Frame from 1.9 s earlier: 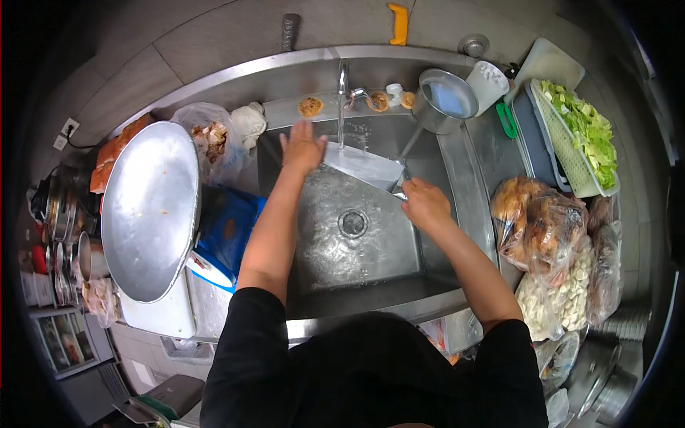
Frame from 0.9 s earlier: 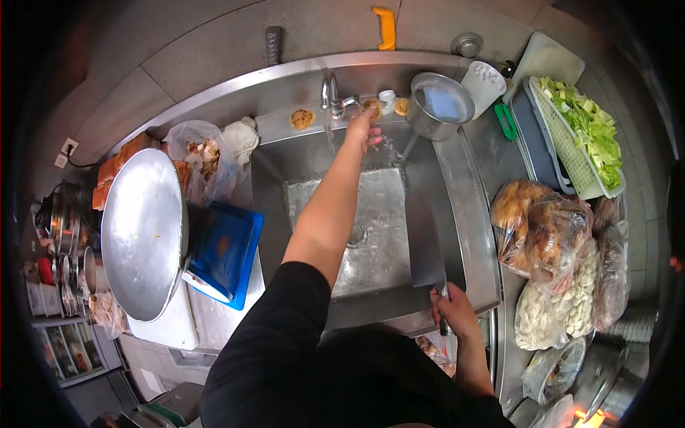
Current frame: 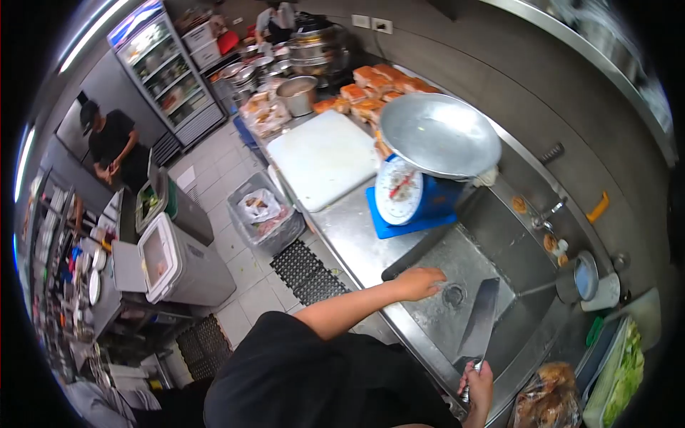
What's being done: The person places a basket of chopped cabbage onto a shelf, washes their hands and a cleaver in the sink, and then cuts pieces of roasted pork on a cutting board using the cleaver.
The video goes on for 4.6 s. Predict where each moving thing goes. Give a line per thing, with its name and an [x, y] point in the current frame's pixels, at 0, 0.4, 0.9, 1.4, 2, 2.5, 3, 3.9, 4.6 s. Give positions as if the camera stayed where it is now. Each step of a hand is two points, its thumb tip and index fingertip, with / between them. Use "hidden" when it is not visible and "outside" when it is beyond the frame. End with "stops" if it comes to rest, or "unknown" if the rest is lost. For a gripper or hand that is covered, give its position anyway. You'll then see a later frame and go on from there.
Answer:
steel cleaver: [477, 332] [294, 262] [212, 233] [215, 196] [242, 177] [246, 169] [246, 175] [240, 168] [236, 144]
light green cloth: hidden [288, 188] [288, 188] [288, 188] [259, 170] [263, 182] [263, 177] [259, 172] hidden
left hand: [435, 288]/[444, 276] [259, 243]/[280, 257] [208, 228]/[216, 232] [210, 192]/[214, 196] [241, 173]/[244, 177] [244, 163]/[249, 168] [244, 167]/[247, 171] [236, 163]/[240, 166] [228, 134]/[236, 141]
right hand: [470, 361]/[471, 363] [313, 300]/[319, 288] [231, 239]/[237, 234] [289, 200]/[292, 205] [249, 185]/[256, 179] [246, 190]/[259, 188] [247, 188]/[252, 188] [249, 185]/[254, 178] [239, 167]/[245, 161]

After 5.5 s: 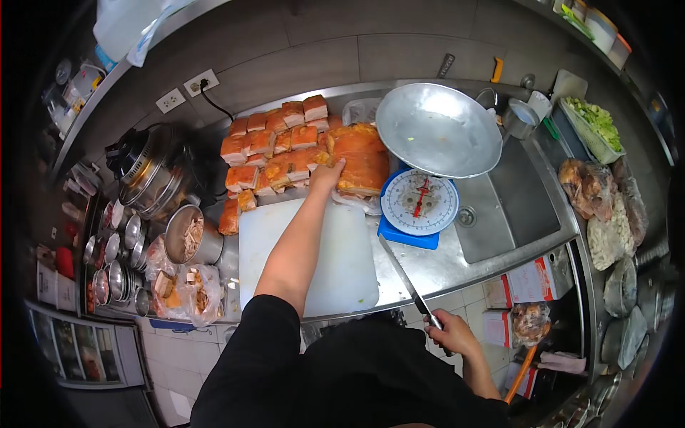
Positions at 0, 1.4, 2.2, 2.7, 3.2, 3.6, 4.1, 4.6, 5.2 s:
steel cleaver: [412, 291] [415, 284] [378, 263] [365, 263] [366, 274] [356, 268] [353, 246] [309, 291] [367, 293]
large roasted pork slab: [359, 158] [358, 152] [271, 258] [274, 268] [285, 267] [285, 267] [284, 264] [284, 252] [299, 248]
left hand: [345, 158]/[332, 173] [332, 157]/[333, 147] [245, 285]/[247, 268] [267, 298]/[261, 284] [243, 269]/[244, 264] [256, 284]/[251, 283] [264, 276]/[267, 288] [230, 278]/[232, 276] [287, 221]/[278, 207]
right hand: [426, 327]/[428, 320] [425, 327]/[427, 320] [407, 297]/[406, 291] [389, 292]/[389, 288] [377, 309]/[379, 305] [378, 305]/[384, 297] [385, 271]/[387, 264] [340, 317]/[346, 306] [384, 327]/[391, 328]

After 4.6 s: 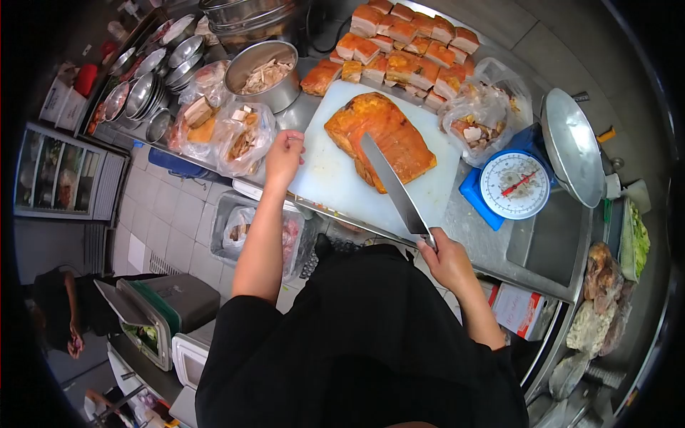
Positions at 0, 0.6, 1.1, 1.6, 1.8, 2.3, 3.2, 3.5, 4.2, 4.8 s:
steel cleaver: [399, 197] [443, 231] [407, 131] [428, 171] [427, 166] [409, 158] [407, 161] [399, 152] [394, 145] [450, 129]
large roasted pork slab: [380, 141] [386, 147] [349, 156] [372, 179] [364, 181] [363, 180] [362, 180] [364, 180] [367, 180] [369, 182]
left hand: [301, 136]/[301, 135] [400, 115]/[391, 96] [330, 145]/[303, 155] [372, 143]/[362, 143] [380, 124]/[376, 121] [376, 124]/[376, 119] [376, 126]/[375, 122] [376, 123]/[374, 120] [379, 124]/[375, 122] [373, 122]/[369, 121]
right hand: [420, 241]/[428, 234] [442, 273]/[444, 277] [420, 161]/[423, 153] [436, 204]/[442, 203] [435, 200]/[442, 200] [421, 189]/[431, 190] [414, 182]/[423, 182] [410, 181]/[415, 179] [403, 177]/[406, 174] [454, 169]/[460, 161]

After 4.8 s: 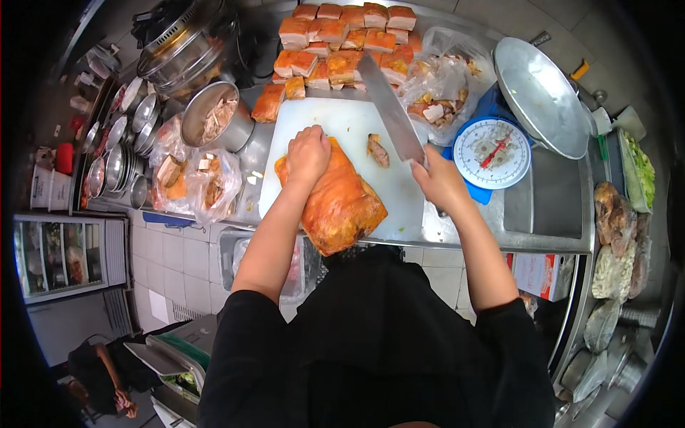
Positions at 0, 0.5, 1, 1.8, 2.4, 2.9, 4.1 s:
steel cleaver: [397, 120] [427, 202] [427, 200] [428, 197] [428, 233] [428, 208] [417, 200]
large roasted pork slab: [334, 197] [337, 189] [337, 189] [337, 189] [325, 201] [327, 178] [344, 184]
small pork trimming: [378, 151] [393, 155] [466, 96] hidden hidden hidden hidden
left hand: [324, 135]/[320, 135] [382, 164]/[382, 152] [458, 103]/[459, 97] [402, 128]/[398, 122] [301, 190]/[285, 164] [352, 221]/[345, 176] [281, 142]/[311, 146]
right hand: [411, 160]/[418, 150] [432, 235]/[432, 230] [434, 233]/[435, 227] [436, 232]/[437, 228] [443, 271]/[446, 274] [440, 243]/[442, 243] [420, 245]/[421, 245]

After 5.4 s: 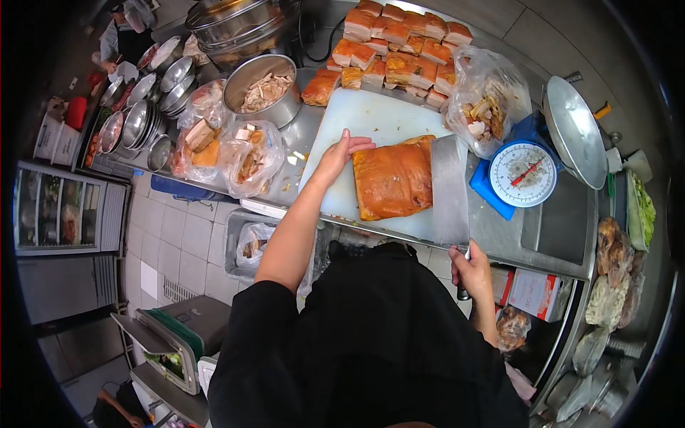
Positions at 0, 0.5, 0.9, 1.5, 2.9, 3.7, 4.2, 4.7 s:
steel cleaver: [451, 205] [418, 192] [403, 191] [396, 190] [393, 177] [390, 170] [393, 180] [391, 177]
left hand: [345, 126]/[370, 139] [356, 134]/[371, 143] [370, 145]/[375, 144] [370, 147]/[377, 146] [373, 176]/[372, 163] stops
right hand: [451, 248]/[452, 248] [428, 235]/[436, 235] [411, 235]/[423, 234] [405, 238]/[416, 237] [399, 216]/[413, 219] [396, 198]/[407, 201] [397, 229]/[409, 219] [399, 228]/[410, 221]

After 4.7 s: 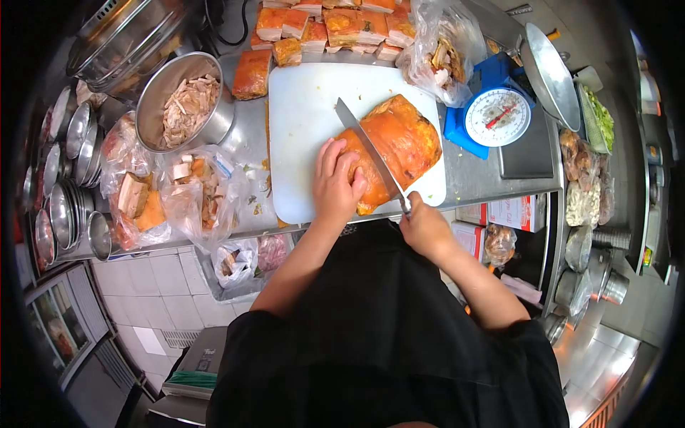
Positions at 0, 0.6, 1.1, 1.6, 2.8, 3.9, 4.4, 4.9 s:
steel cleaver: [377, 160] [379, 160] [391, 154] [412, 168] [396, 187] [366, 204] [361, 200] [350, 186]
large roasted pork slab: [390, 151] [396, 144] [412, 127] [408, 131] stops
strip of roasted pork: hidden hidden [346, 156] [344, 162] [323, 168] [328, 170] [331, 167] [326, 162]
left hand: [358, 169]/[354, 154] [353, 169]/[350, 155] [328, 194]/[355, 162] [343, 179]/[326, 142] [318, 111]/[332, 123] [312, 162]/[310, 155] [317, 171]/[311, 165] [313, 169]/[307, 160]
right hand: [404, 215]/[412, 203] [405, 207]/[410, 192] [422, 194]/[418, 177] [438, 211]/[437, 195] [427, 246]/[431, 229] [402, 255]/[410, 232] [400, 250]/[411, 237] [389, 234]/[402, 222]

